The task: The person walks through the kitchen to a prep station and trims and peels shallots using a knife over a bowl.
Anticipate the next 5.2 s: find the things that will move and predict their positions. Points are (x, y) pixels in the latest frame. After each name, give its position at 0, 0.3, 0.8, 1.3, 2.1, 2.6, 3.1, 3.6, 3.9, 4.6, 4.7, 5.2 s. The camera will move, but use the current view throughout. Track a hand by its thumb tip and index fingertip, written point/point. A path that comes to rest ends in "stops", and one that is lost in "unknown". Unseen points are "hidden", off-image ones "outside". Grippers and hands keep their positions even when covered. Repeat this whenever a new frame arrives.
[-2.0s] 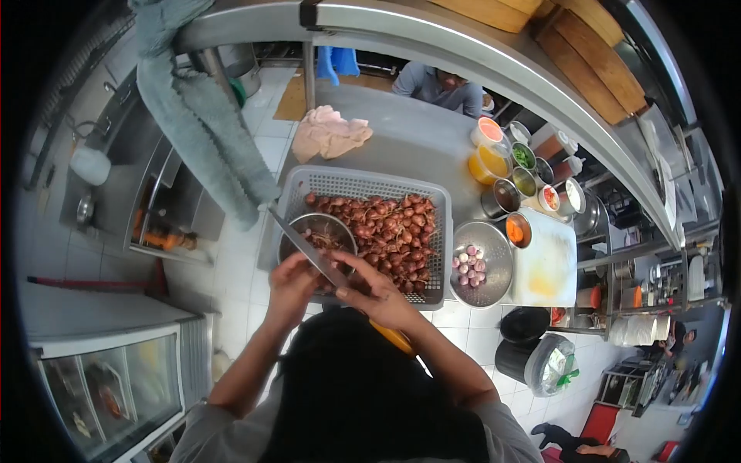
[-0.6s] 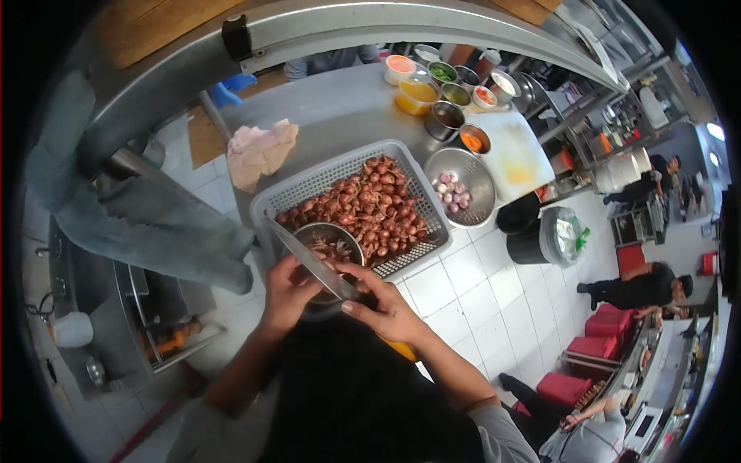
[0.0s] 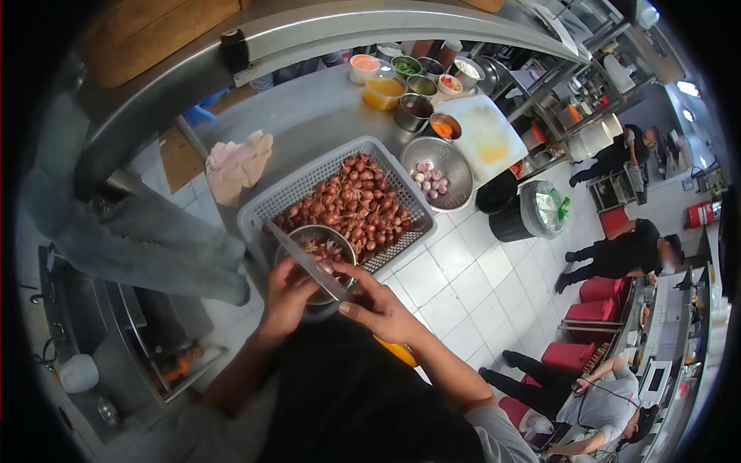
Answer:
yellow-handled knife: (338, 292) (331, 285) (348, 288) (347, 279) (336, 282) (327, 277) (331, 276) (328, 280) (328, 280) (360, 291) (350, 281) (329, 283)
shallot: (321, 270) (315, 267) (317, 258) (310, 251) (313, 257) (310, 251) (312, 252) (314, 257) (312, 255) (308, 257) (308, 256) (313, 253)
left hand: (321, 275)/(318, 256) (316, 272)/(314, 254) (313, 258)/(318, 243) (307, 255)/(311, 241) (314, 264)/(314, 245) (301, 260)/(304, 240) (305, 263)/(307, 244) (310, 264)/(309, 245) (308, 264)/(308, 247) (304, 259)/(306, 244) (304, 257)/(305, 242) (308, 264)/(314, 247)
right hand: (343, 308)/(339, 266) (337, 300)/(331, 261) (342, 276)/(328, 254) (343, 271)/(338, 243) (337, 285)/(327, 256) (328, 290)/(327, 249) (329, 287)/(323, 255) (328, 297)/(327, 254) (329, 296)/(326, 256) (349, 276)/(342, 250) (346, 281)/(343, 250) (331, 302)/(332, 252)

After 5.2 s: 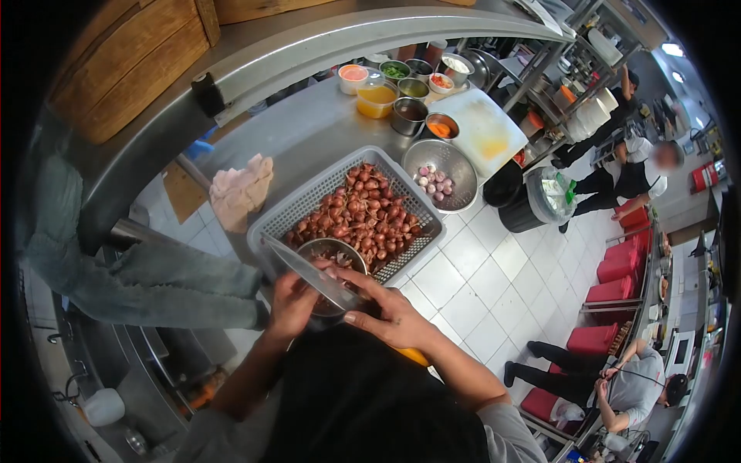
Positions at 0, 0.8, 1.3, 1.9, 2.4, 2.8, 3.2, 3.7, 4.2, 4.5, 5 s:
yellow-handled knife: (344, 299) (360, 295) (349, 302) (367, 294) (381, 294) (457, 300) (442, 320) (423, 293) (350, 292) (341, 292) (327, 290)
shallot: (325, 271) (324, 276) (331, 275) (322, 273) (315, 242) hidden hidden hidden hidden hidden hidden
shallot: hidden hidden hidden hidden hidden hidden hidden (373, 217) (337, 268) (335, 271) hidden
left hand: (321, 282)/(325, 264) (317, 280)/(323, 260) (316, 285)/(317, 263) (312, 274)/(316, 260) (314, 240)/(312, 231) (424, 168)/(419, 163) (373, 243)/(368, 232) (371, 226)/(376, 219) (328, 276)/(332, 262) (330, 281)/(329, 262) (328, 294)/(328, 280)
right hand: (348, 317)/(344, 268) (361, 307)/(357, 265) (353, 321)/(346, 274) (363, 291)/(358, 261) (379, 288)/(376, 267) (461, 291)/(455, 277) (444, 303)/(440, 286) (423, 291)/(418, 270) (352, 305)/(357, 268) (345, 307)/(350, 267) (332, 302)/(342, 277)

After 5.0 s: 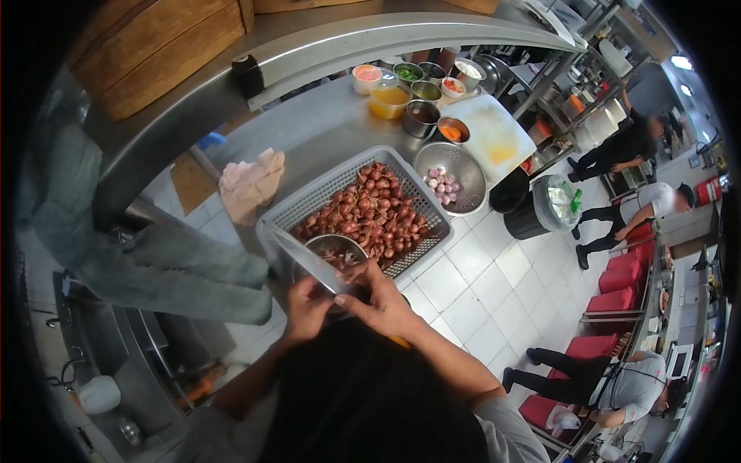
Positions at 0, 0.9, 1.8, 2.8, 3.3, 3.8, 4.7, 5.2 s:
yellow-handled knife: (337, 285) (376, 284) (393, 281) (378, 284) (382, 275) (396, 288) (376, 284) (388, 281)
small steel bowl of peels: (332, 271) (352, 266) (378, 246) stops
shallot: hidden hidden (351, 256) (365, 271) (372, 278) (365, 268) stops
left hand: (336, 289)/(337, 276) (324, 259)/(313, 265) (344, 254)/(347, 246) (362, 267)/(364, 254) (372, 281)/(376, 268) (359, 262)/(362, 250) (359, 272)/(360, 255) (360, 269)/(362, 251)
right hand: (341, 297)/(352, 273) (369, 275)/(375, 250) (388, 279)/(393, 266) (375, 295)/(384, 265) (377, 282)/(390, 271) (392, 261)/(391, 261) (373, 293)/(376, 266) (385, 286)/(391, 256)

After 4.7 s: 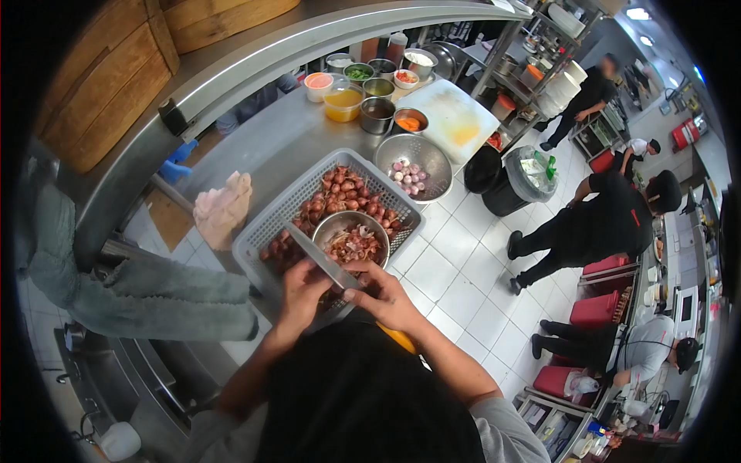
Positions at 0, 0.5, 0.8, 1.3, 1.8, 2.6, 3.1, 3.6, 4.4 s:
yellow-handled knife: (348, 284) (361, 279) (350, 283) (364, 288) (358, 286) (364, 290) (361, 287) (370, 286) (363, 285)
right hand: (347, 293)/(346, 266) (359, 284)/(361, 254) (351, 297)/(350, 263) (363, 281)/(349, 264) (358, 294)/(353, 261) (362, 295)/(355, 268) (362, 296)/(355, 266) (370, 284)/(356, 264) (361, 286)/(359, 254)

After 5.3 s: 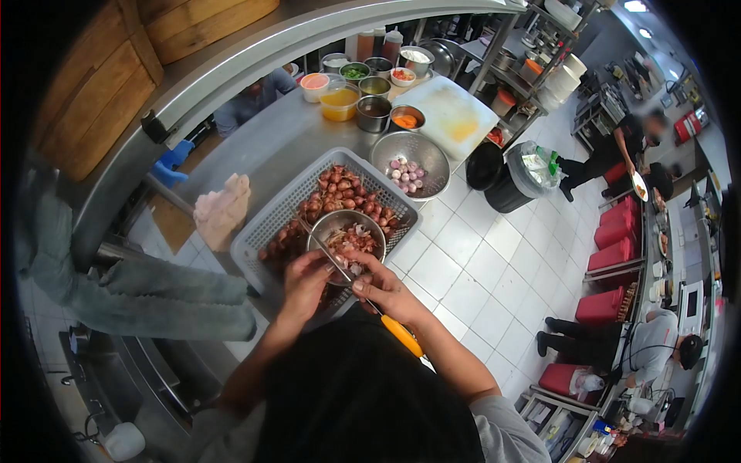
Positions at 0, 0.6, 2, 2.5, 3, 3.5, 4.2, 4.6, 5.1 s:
yellow-handled knife: (357, 286) (354, 284) (429, 280) (419, 275) (413, 282) (415, 283) (413, 285) (401, 287) (362, 293)
small steel bowl of peels: (346, 247) (346, 247) (347, 248) (342, 191) (342, 194) (342, 194) (333, 211) (311, 276) (315, 267)
left hand: (331, 265)/(333, 252) (333, 267)/(332, 255) (339, 204)/(332, 192) (311, 189)/(307, 183) (307, 206)/(307, 206) (323, 239)/(325, 229) (307, 215)/(309, 212) (294, 256)/(289, 252) (302, 264)/(298, 251)
right hand: (355, 288)/(348, 254) (355, 289)/(346, 260) (434, 272)/(423, 254) (420, 264)/(411, 245) (410, 261)/(402, 245) (412, 264)/(402, 252) (409, 263)/(402, 248) (395, 266)/(387, 254) (358, 295)/(355, 265)

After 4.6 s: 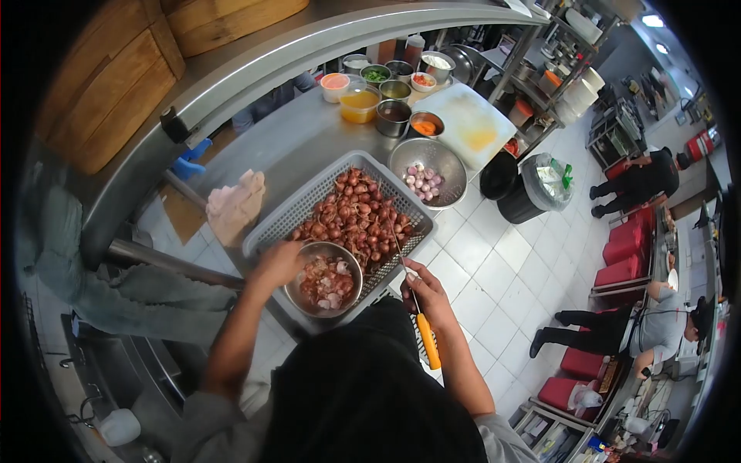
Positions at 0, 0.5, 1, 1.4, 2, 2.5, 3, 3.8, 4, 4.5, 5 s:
yellow-handled knife: (413, 296) (375, 300) (361, 289) (441, 282) (463, 333) (455, 299) (430, 292) (405, 290) (382, 289) (343, 290) (343, 287)
steel colander of peeled shallots: (427, 174) (427, 174) (427, 174) (427, 174) (443, 176) (355, 126) (294, 161) (287, 160) stops
shallot: hidden (315, 258) (332, 272) hidden hidden hidden hidden hidden (314, 246) (326, 282) (333, 290)
left hand: (307, 258)/(302, 253) (316, 267)/(313, 254) (327, 274)/(331, 260) (385, 170)/(379, 169) (419, 156)/(414, 152) (308, 130)/(309, 133) (270, 178)/(259, 188) (290, 191)/(274, 187) (310, 240)/(309, 232) (334, 280)/(335, 267) (343, 294)/(344, 280)
right hand: (410, 275)/(402, 262) (371, 302)/(370, 271) (359, 301)/(361, 261) (440, 280)/(439, 257) (464, 316)/(468, 298) (455, 292)/(455, 273) (427, 276)/(425, 257) (400, 291)/(400, 269) (381, 293)/(381, 266) (347, 305)/(349, 271) (345, 300)/(354, 279)

